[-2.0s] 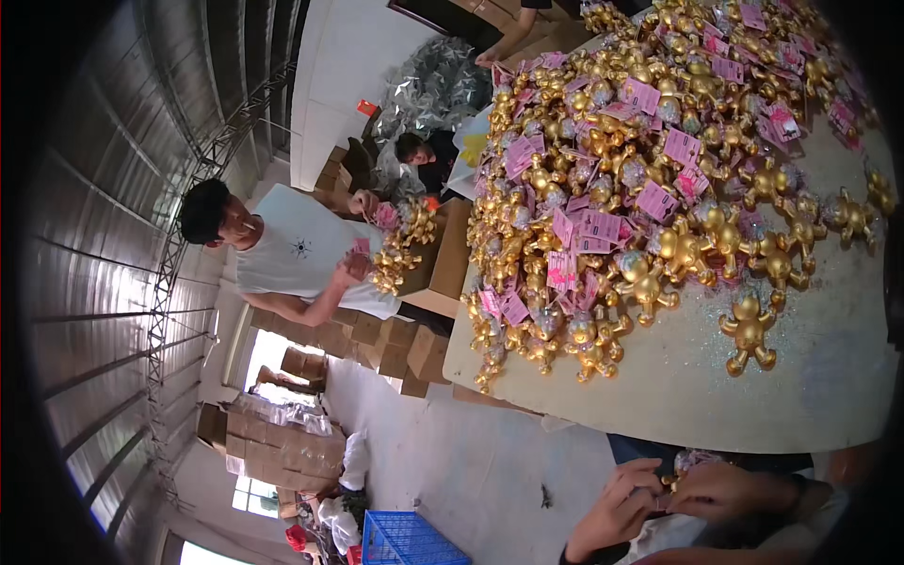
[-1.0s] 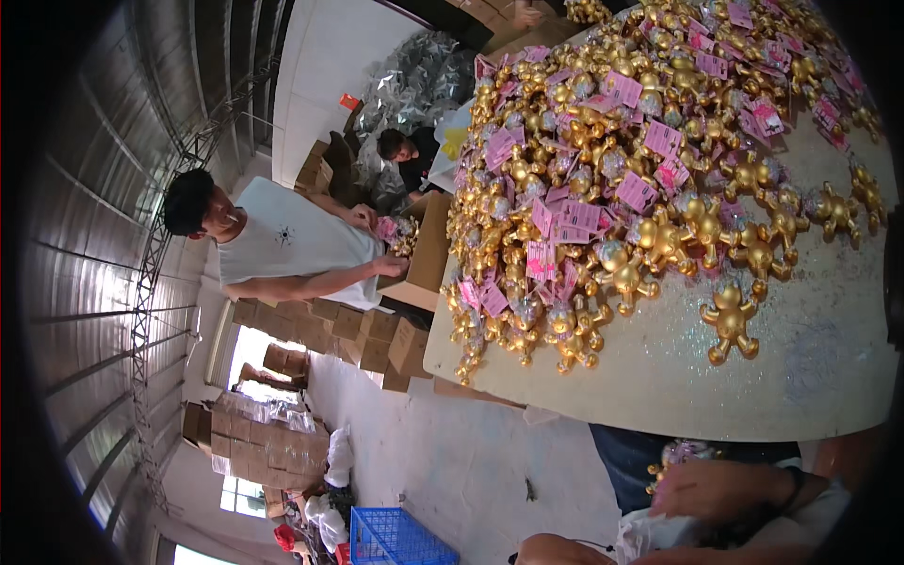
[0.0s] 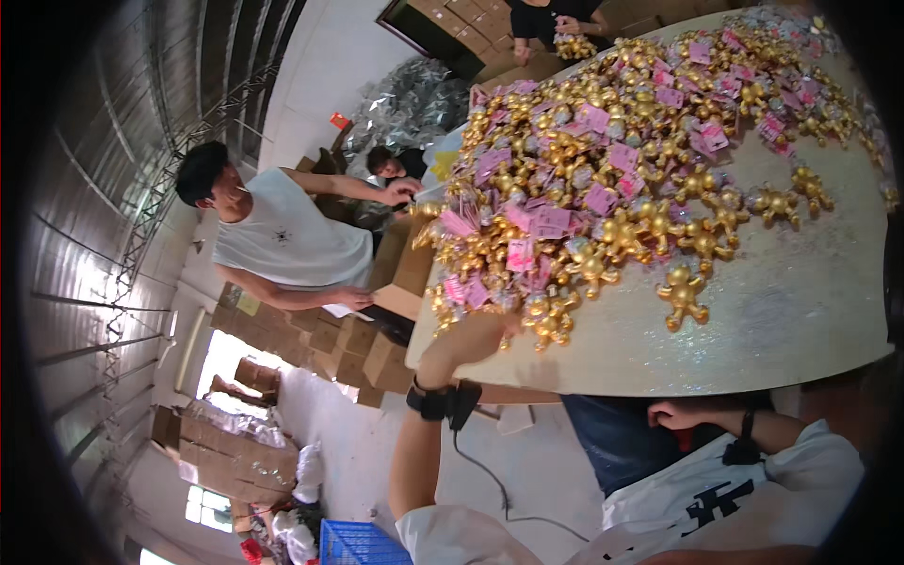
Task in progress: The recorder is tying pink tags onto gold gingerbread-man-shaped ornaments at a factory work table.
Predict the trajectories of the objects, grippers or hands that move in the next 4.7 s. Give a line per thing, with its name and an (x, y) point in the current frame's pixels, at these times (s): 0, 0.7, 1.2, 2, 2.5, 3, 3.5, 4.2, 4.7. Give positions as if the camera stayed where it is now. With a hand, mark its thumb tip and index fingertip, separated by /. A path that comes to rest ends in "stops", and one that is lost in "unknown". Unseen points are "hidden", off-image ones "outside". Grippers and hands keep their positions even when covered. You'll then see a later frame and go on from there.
bunch of gold ornaments with pink tags: (682, 295) (682, 295) (682, 295) (682, 295) (688, 309) (705, 315) (670, 361) (660, 372) (651, 370)
gold gingerbread-man ornament: (775, 205) (775, 205) (766, 207) (727, 215) stops
left hand: (506, 323)/(518, 320) (578, 414)/(576, 374) (555, 407)/(541, 360) (682, 331)/(679, 306) (704, 338)/(696, 327) (706, 354)/(690, 316) (615, 359)/(622, 311) (605, 340)/(636, 311) (601, 345)/(648, 343)
right hand: (659, 420)/(651, 426) (667, 440)/(667, 437) (761, 215)/(759, 176) (803, 193)/(796, 145) (708, 296)/(713, 300) (687, 226)/(676, 246) (649, 346)/(644, 331) (686, 205)/(685, 194) (699, 355)/(671, 354)

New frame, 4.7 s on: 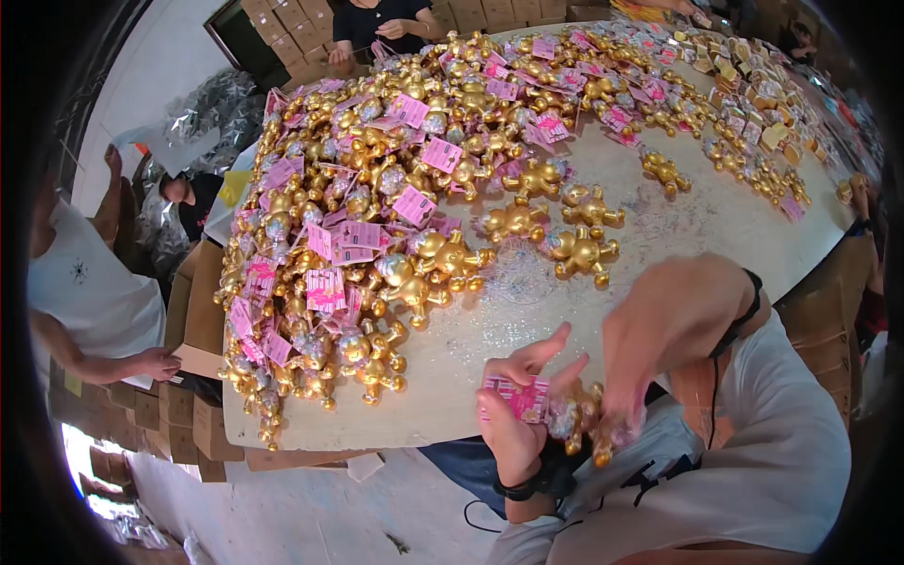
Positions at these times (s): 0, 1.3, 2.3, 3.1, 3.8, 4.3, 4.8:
bunch of gold ornaments with pink tags: (565, 414) (560, 420) (512, 427) (513, 414) (499, 460) (604, 534) (604, 502)
left hand: (470, 395)/(526, 373) (513, 375)/(512, 375) (489, 391)/(455, 377) (469, 378)/(460, 365) (450, 436)/(460, 436) (640, 508)/(531, 510) (564, 456)/(523, 428)
right hand: (648, 383)/(613, 395) (563, 156)/(558, 140) (428, 271)/(421, 237) (447, 251)/(439, 228) (416, 192)/(423, 175) (587, 491)/(564, 472) (514, 116)/(490, 106)

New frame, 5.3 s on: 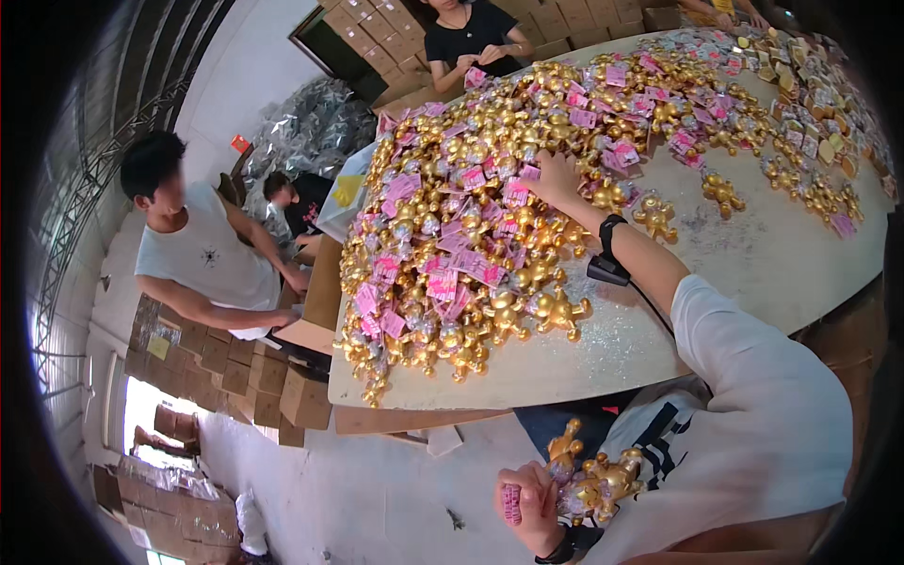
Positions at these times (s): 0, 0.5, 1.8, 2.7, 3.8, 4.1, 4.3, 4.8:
bunch of gold ornaments with pink tags: (582, 480) (581, 477) (632, 421) (612, 424) (598, 416) (592, 404) (589, 405) (581, 413)
left hand: (526, 483)/(531, 490) (525, 459)/(531, 457) (606, 391)/(591, 380) (595, 401)/(578, 388) (653, 428)/(603, 377) (631, 406)/(606, 366) (626, 403)/(601, 365) (612, 432)/(615, 383)
right hand: (525, 181)/(542, 166) (536, 148)/(540, 147) (600, 325)/(587, 308) (633, 119)/(631, 115) (636, 414)/(611, 425) (629, 402)/(620, 405) (628, 412)/(618, 412) (619, 430)/(593, 433)

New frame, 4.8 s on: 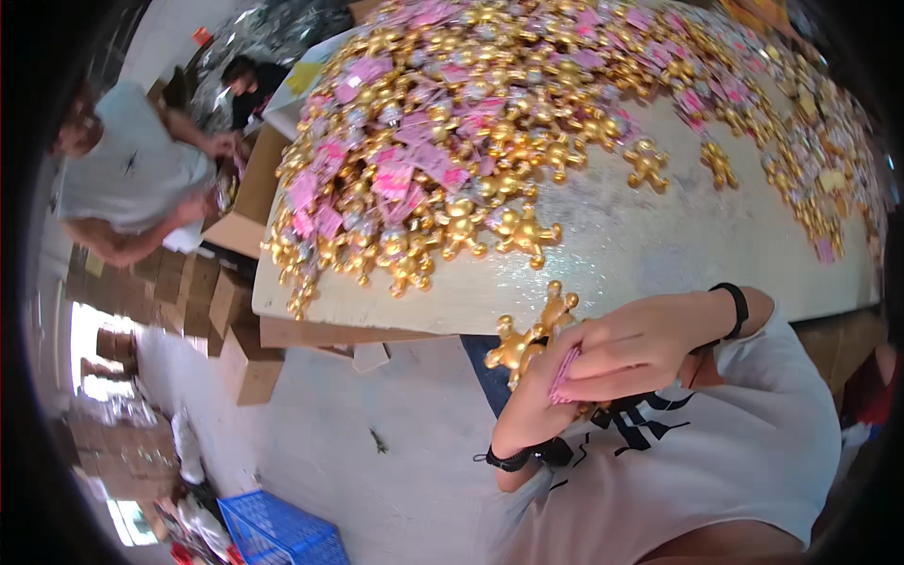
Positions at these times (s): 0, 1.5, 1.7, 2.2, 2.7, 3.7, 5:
bunch of gold ornaments with pink tags: (551, 360) (581, 369) (579, 366) (584, 374) (589, 377) (591, 380) (546, 369)
left hand: (579, 385)/(591, 329) (558, 350)/(564, 376) (561, 343)/(567, 371) (578, 356)/(573, 377) (587, 360)/(583, 378) (589, 354)/(594, 359) (526, 352)/(531, 367)
right hand: (599, 390)/(572, 390) (601, 218)/(607, 216) (608, 206)/(615, 204) (566, 224)/(552, 206) (667, 241)/(659, 234) (618, 333)/(619, 320) (626, 313)/(609, 332)

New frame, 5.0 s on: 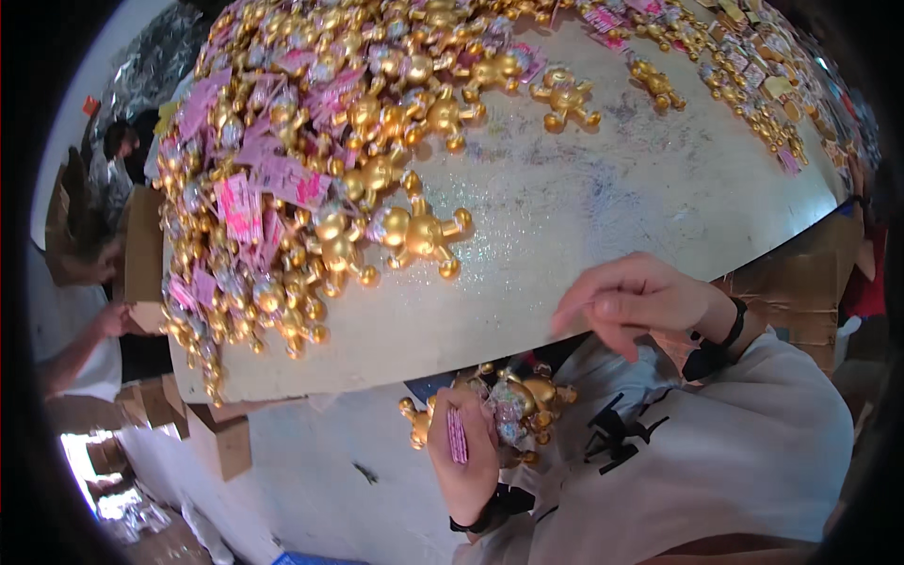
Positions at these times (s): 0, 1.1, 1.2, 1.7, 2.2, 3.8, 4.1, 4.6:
bunch of gold ornaments with pink tags: (501, 412) (515, 414) (514, 413) (518, 442) (510, 438) (527, 424) (529, 425) (521, 404)
thin elastic band: hidden (526, 359) (512, 366) (505, 423) hidden hidden hidden (563, 378)
left hand: (467, 399)/(480, 414) (502, 397)/(507, 413) (495, 394)/(504, 407) (387, 406)/(463, 397) (403, 441)/(472, 392) (524, 441)/(490, 395) (512, 418)/(512, 413) (473, 416)/(478, 422)
right hand: (593, 321)/(574, 348) (581, 275)/(523, 276) (557, 304)/(514, 307) (520, 432)/(505, 394) (499, 428)/(504, 390) (530, 412)/(520, 412) (535, 398)/(523, 403) (640, 348)/(622, 345)

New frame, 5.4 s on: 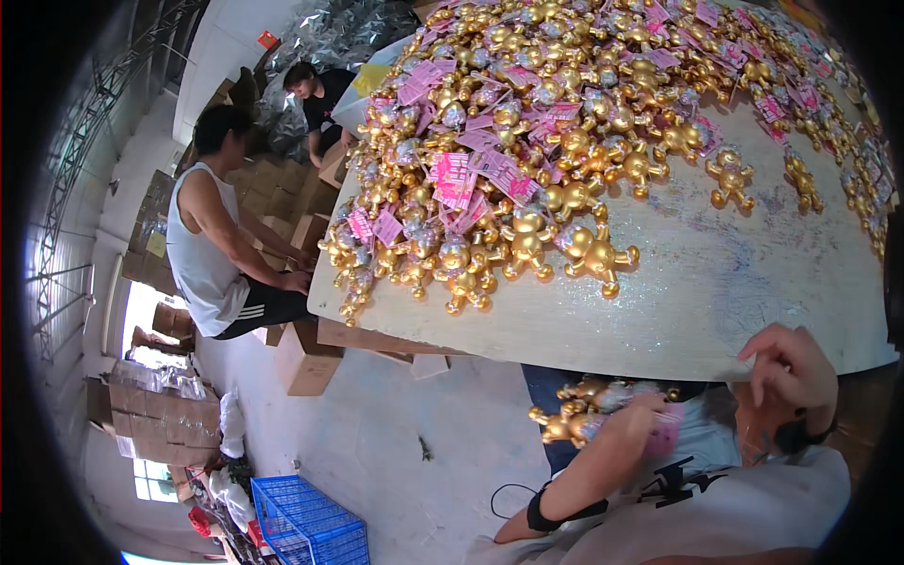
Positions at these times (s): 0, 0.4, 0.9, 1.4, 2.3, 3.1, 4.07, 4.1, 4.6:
bunch of gold ornaments with pink tags: (610, 418) (639, 414) (626, 414) (616, 408) (671, 486) (690, 482) (219, 122) (238, 115) hidden
left hand: (640, 418)/(650, 409) (621, 500)/(607, 489) (584, 383)/(580, 380) (601, 394)/(592, 399) (633, 504)/(625, 487) (577, 530)/(571, 534) (139, 106)/(137, 102) (186, 126)/(185, 120) (525, 222)/(516, 212)
right hand: (757, 363)/(743, 348) (621, 479)/(604, 470) (603, 510)/(583, 513) (652, 407)/(647, 419) (648, 512)/(620, 496) (674, 477)/(662, 474) (704, 344)/(703, 338) (704, 343)/(702, 338) (698, 346)/(695, 340)

